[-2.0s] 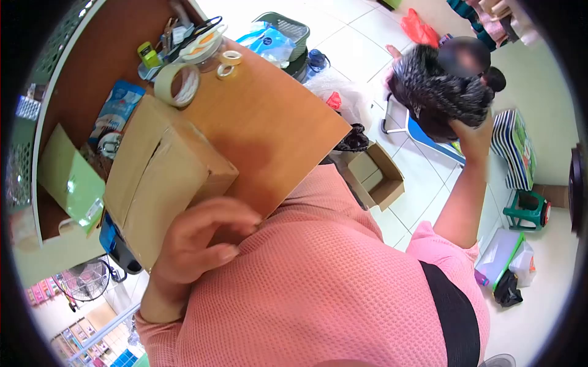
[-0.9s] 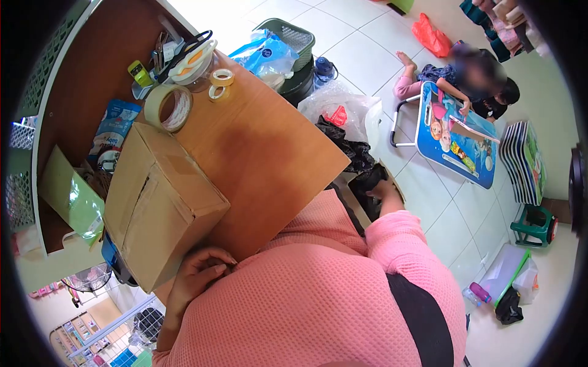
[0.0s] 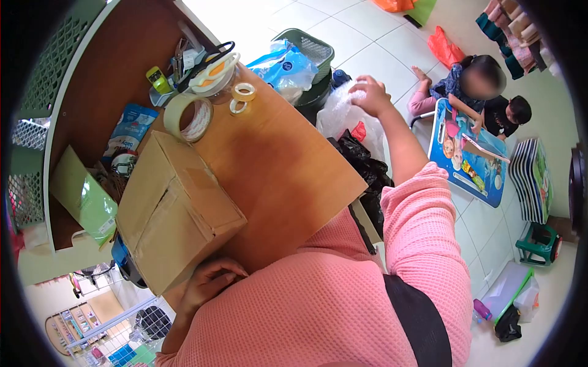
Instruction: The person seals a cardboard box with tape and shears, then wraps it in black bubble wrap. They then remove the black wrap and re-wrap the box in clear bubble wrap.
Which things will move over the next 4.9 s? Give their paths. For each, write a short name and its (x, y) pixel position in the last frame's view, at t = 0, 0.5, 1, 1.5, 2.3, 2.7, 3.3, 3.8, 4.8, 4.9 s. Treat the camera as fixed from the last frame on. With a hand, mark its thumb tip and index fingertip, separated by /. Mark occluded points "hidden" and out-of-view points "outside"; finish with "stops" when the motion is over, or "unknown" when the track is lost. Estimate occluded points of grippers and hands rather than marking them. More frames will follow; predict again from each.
large clear bubble wrap sheet: (344, 106) (356, 63) (333, 35) hidden (122, 274) (61, 292) hidden outside (97, 329) (90, 352)
small clear bubble wrap sheet: hidden hidden hidden hidden (251, 121) (241, 149) (206, 175) (166, 209) (241, 133) (211, 156)
left hand: (231, 278)/(241, 274) (232, 276)/(241, 270) (218, 300)/(248, 264) (107, 245)/(115, 226) (97, 284)/(98, 271) (79, 270)/(71, 263) (174, 300)/(174, 280) (171, 303)/(134, 265) (175, 302)/(133, 261) (161, 286)/(118, 246)
right hand: (351, 103)/(350, 94) (392, 65)/(401, 67) (430, 59)/(410, 57) (261, 154)/(237, 155) (303, 125)/(306, 82) (216, 156)/(213, 140) (141, 186)/(151, 144) (186, 254)/(138, 222) (239, 124)/(245, 75) (206, 156)/(193, 108)

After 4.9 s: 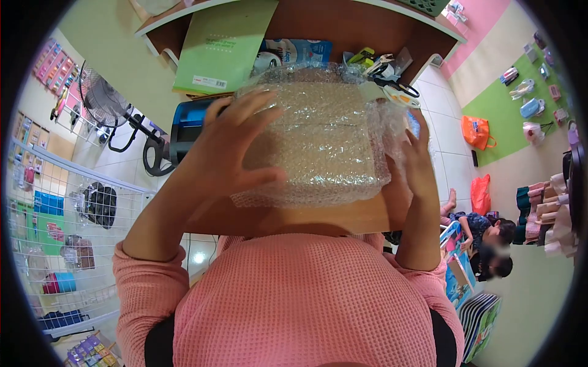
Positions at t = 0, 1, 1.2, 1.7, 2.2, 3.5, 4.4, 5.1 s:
large clear bubble wrap sheet: (311, 138) (303, 144) (301, 146) (296, 139) (298, 149) (327, 151) (300, 138) (301, 136)
small clear bubble wrap sheet: (397, 142) (411, 156) (411, 156) (411, 156) (411, 156) (411, 178) (404, 160) (404, 160)
left hand: (279, 177)/(276, 108) (286, 133)/(282, 81) (285, 133)/(284, 72) (254, 196)/(257, 156) (245, 174)/(236, 134) (294, 204)/(287, 144) (266, 197)/(264, 156) (260, 198)/(257, 163)
right hand: (398, 140)/(407, 112) (352, 203)/(355, 127) (348, 201)/(363, 125) (334, 192)/(337, 147) (361, 160)/(366, 127) (373, 207)/(377, 176) (339, 194)/(346, 165) (341, 197)/(354, 159)

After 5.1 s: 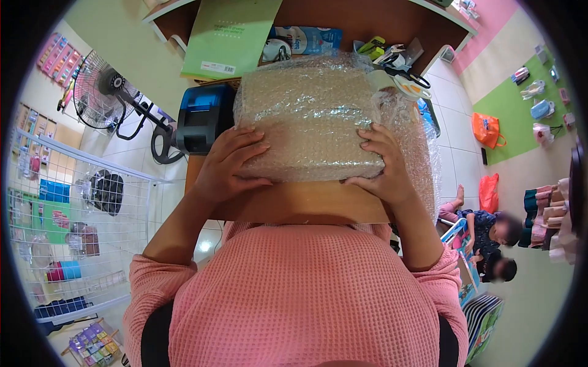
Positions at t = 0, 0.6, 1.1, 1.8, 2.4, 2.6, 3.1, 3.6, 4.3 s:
large clear bubble wrap sheet: (310, 121) (310, 121) (312, 127) (314, 122) (342, 130) (362, 129) (246, 16) (203, 35) (159, 40)
small clear bubble wrap sheet: (413, 147) (413, 147) (413, 147) (412, 148) (425, 179) (405, 180) (399, 174) (426, 192) (369, 130)
left hand: (266, 183)/(264, 147) (281, 176)/(273, 100) (275, 177)/(276, 101) (281, 181)/(283, 106) (292, 151)/(298, 122) (358, 144)/(354, 105) (207, 4)/(218, 3) (130, 40)/(136, 31) (101, 56)/(97, 59)
right hand: (349, 184)/(363, 146) (350, 176)/(365, 139) (349, 176)/(363, 106) (369, 186)/(397, 122) (392, 211)/(405, 183) (366, 210)/(384, 180) (428, 197)/(438, 190) (475, 218)/(465, 196) (347, 162)/(340, 144)

